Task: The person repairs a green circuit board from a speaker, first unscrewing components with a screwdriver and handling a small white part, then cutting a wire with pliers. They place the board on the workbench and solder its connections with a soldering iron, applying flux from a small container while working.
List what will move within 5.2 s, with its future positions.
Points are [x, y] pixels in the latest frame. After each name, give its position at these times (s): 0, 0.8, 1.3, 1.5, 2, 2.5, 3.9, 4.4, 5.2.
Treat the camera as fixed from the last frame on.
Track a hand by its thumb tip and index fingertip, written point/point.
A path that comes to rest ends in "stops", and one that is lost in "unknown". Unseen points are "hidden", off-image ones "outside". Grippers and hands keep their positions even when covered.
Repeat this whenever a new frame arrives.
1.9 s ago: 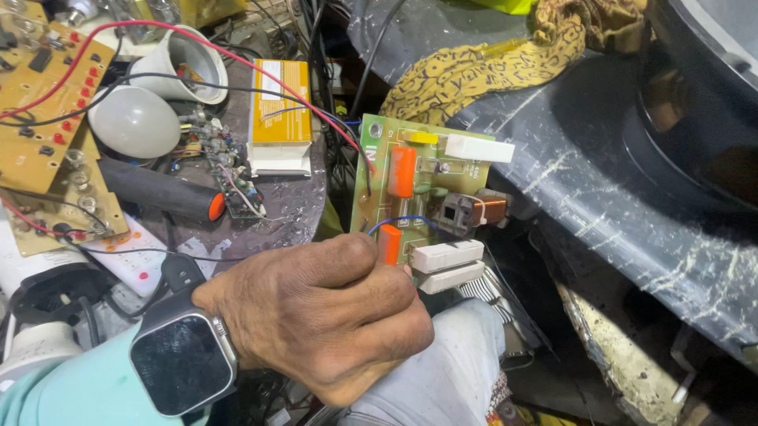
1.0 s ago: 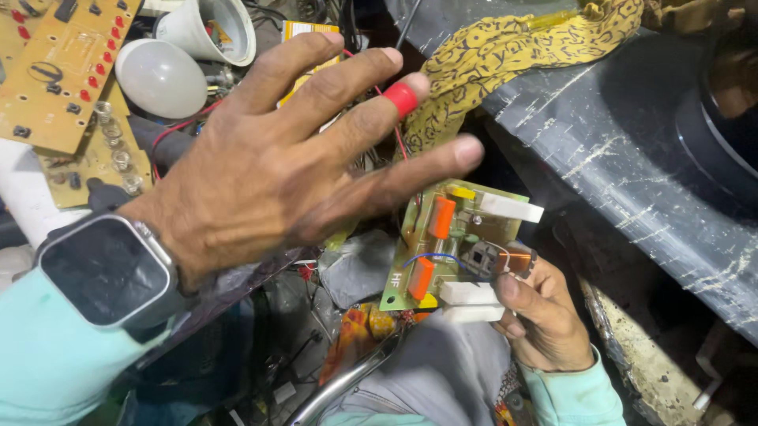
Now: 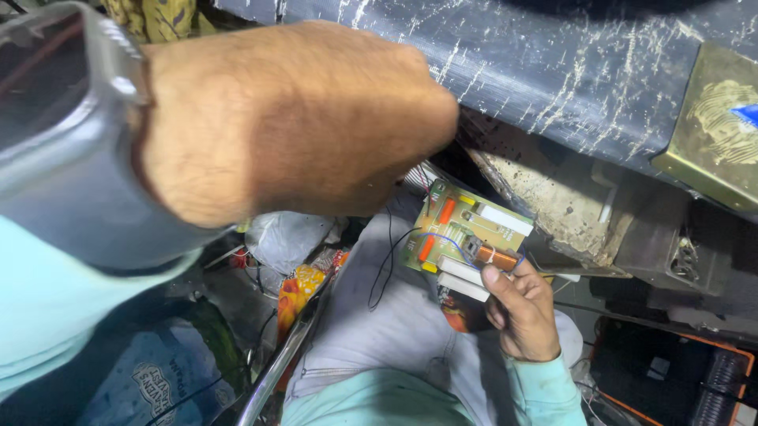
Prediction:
green circuit board with wires: [467, 240] [454, 301] [470, 293] [471, 292] [457, 288] [427, 309] [438, 284] [434, 301] [438, 326]
left hand: [353, 162]/[349, 156] [430, 269]/[438, 254] [445, 275]/[438, 267] [450, 273]/[443, 268] [443, 265]/[448, 266] [432, 288]/[446, 285] [440, 262]/[455, 251] [446, 271]/[457, 271] [454, 316]/[461, 320]
right hand: [491, 272]/[485, 248] [484, 330]/[479, 316] [473, 331]/[483, 314] [472, 332]/[482, 313] [572, 375]/[529, 354] unknown

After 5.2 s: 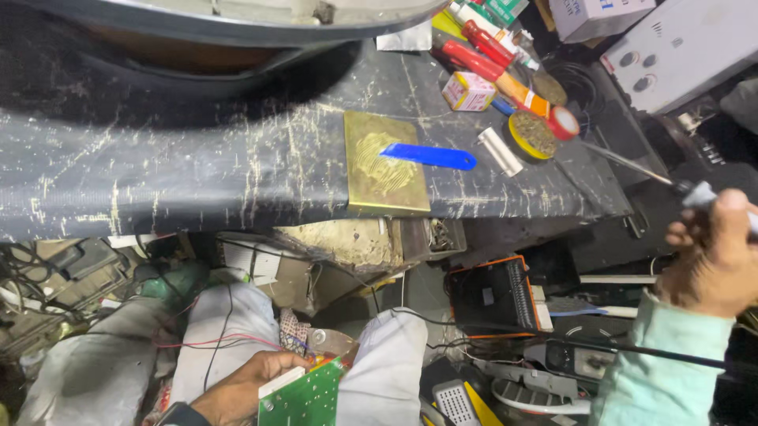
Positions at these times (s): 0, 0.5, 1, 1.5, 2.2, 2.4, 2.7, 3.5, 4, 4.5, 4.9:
green circuit board with wires: [303, 400] [274, 392] [274, 388] [271, 372] [285, 372] [283, 373] [284, 372] [288, 374] [298, 371] [297, 373] [293, 379]
soldering iron: [693, 193] hidden hidden hidden [386, 375] [380, 374] [382, 380] [385, 370] [381, 366] [383, 390] [379, 397]
left hand: [313, 381]/[323, 377] [265, 359]/[282, 350] [266, 353]/[283, 347] [253, 345]/[270, 334] [276, 343]/[288, 324] [276, 347]/[292, 321] [275, 344]/[293, 323] [286, 350]/[298, 326] [293, 349]/[302, 324] [291, 347]/[303, 332] [285, 347]/[304, 335]
right hand: [728, 211]/[716, 212] [585, 168]/[597, 167] unknown

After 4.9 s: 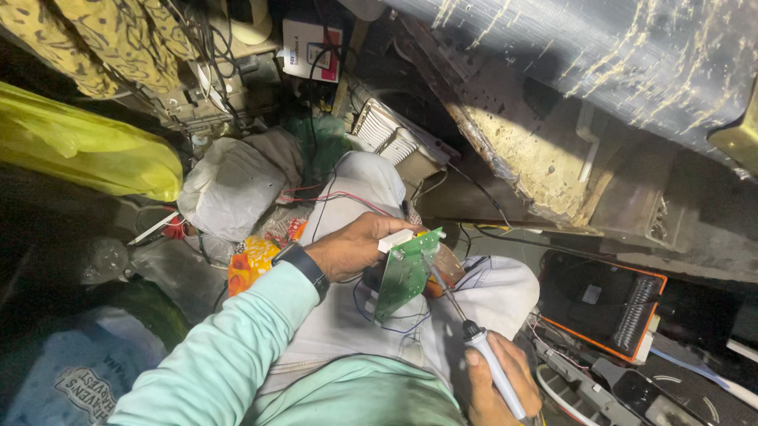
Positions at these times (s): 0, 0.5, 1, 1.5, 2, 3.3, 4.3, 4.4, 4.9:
green circuit board with wires: [406, 273] [406, 272] [407, 273] [406, 275] [407, 275] [405, 279] [401, 286] stops
soldering iron: [474, 334] [471, 337] [474, 336] [476, 334] [478, 335] [479, 341] [486, 355] stops
left hand: [413, 243]/[430, 240] [413, 253]/[430, 240] [416, 251]/[432, 241] [415, 250]/[429, 242] [415, 250]/[431, 242] [417, 252]/[432, 244] [412, 271]/[430, 250] stops
right hand: [472, 353]/[488, 339] [471, 358]/[489, 342] [472, 356]/[489, 341] [479, 353]/[494, 337] [477, 354]/[493, 338] [481, 359]/[498, 346] [491, 376]/[497, 365] [501, 375]/[509, 361] [486, 379]/[502, 364]

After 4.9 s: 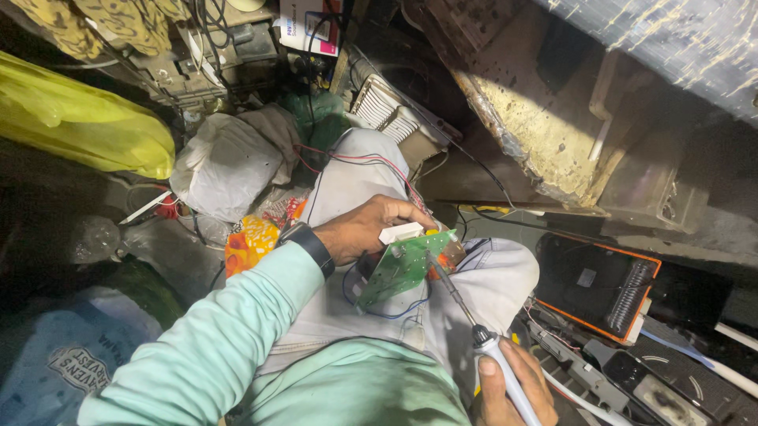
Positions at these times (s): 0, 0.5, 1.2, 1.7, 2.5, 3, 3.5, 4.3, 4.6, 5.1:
soldering iron: [483, 338] [488, 340] [492, 327] [486, 317] [479, 317] [476, 321] [479, 325] stops
left hand: [416, 247]/[433, 233] [419, 240]/[430, 237] [421, 202]/[435, 236] [419, 221]/[440, 240] [417, 246]/[434, 247] [416, 247]/[432, 246] [416, 244]/[434, 243] stops
right hand: [487, 359]/[503, 344] [486, 367]/[488, 361] [520, 346]/[508, 333] [520, 330]/[498, 324] [502, 317]/[475, 332] [500, 322]/[477, 330] [505, 333]/[490, 332] [509, 341]/[482, 337] [509, 334]/[481, 331] [509, 344]/[494, 329]

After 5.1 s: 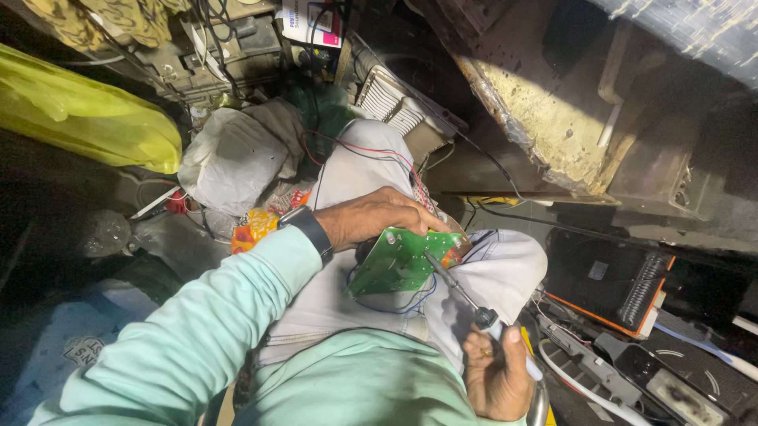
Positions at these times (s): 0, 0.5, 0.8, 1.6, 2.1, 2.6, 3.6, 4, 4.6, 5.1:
green circuit board with wires: [400, 260] [402, 264] [400, 263] [464, 143] [437, 127] [401, 182] [391, 216] [466, 208] [456, 220] [450, 247]
soldering iron: [487, 319] [494, 327] [486, 330] [576, 361] [466, 290] [525, 334] outside outside outside outside
left hand: [419, 228]/[442, 234] [426, 236]/[442, 231] [418, 251]/[370, 237] [438, 150]/[423, 133] [411, 149]/[407, 115] [378, 215]/[403, 195] [381, 210]/[374, 150] [455, 220]/[455, 165] [451, 236]/[440, 172] [440, 261]/[429, 189]
right hand: [516, 336]/[501, 322] [514, 348]/[501, 334] [499, 347]/[508, 334] [592, 368]/[557, 360] [475, 295]/[481, 283] [553, 353]/[540, 341] outside outside outside outside

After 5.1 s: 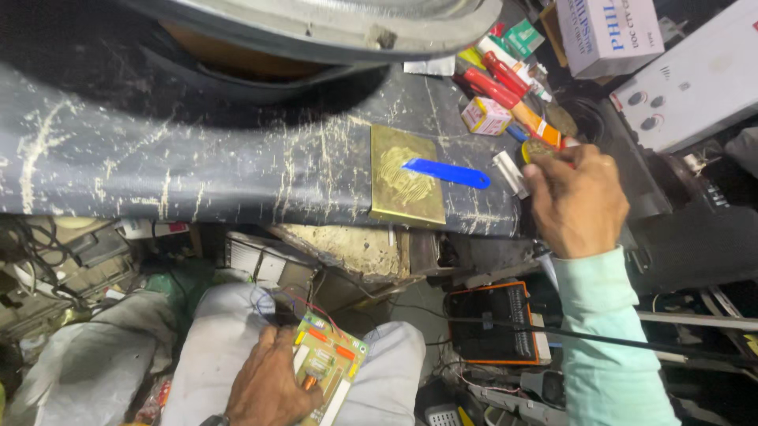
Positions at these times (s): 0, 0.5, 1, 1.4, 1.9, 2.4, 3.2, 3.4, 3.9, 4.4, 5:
green circuit board with wires: [324, 367] [329, 362] [338, 355] [338, 359] stops
white ceramic resistor: [513, 173] [519, 157] [556, 148] [561, 145] [575, 144] [560, 143] [587, 158] [584, 172] [595, 187] [592, 195] [578, 189]
left hand: [319, 384]/[290, 324] [306, 361]/[303, 326] [315, 347]/[311, 328] [311, 346]/[309, 325] [309, 346]/[308, 325] [307, 346]/[306, 326] [307, 350]/[307, 326] [307, 349]/[306, 325] [309, 349]/[308, 324] [308, 351]/[306, 327] [312, 360]/[309, 332]
right hand: [534, 173]/[540, 165] [526, 165]/[532, 156] [562, 159]/[564, 141] [564, 153]/[568, 139] [577, 148]/[574, 127] [564, 152]/[563, 134] [590, 164]/[590, 149] [588, 177]/[589, 164] [608, 201]/[607, 177] [595, 198]/[601, 180] [576, 200]/[578, 164]

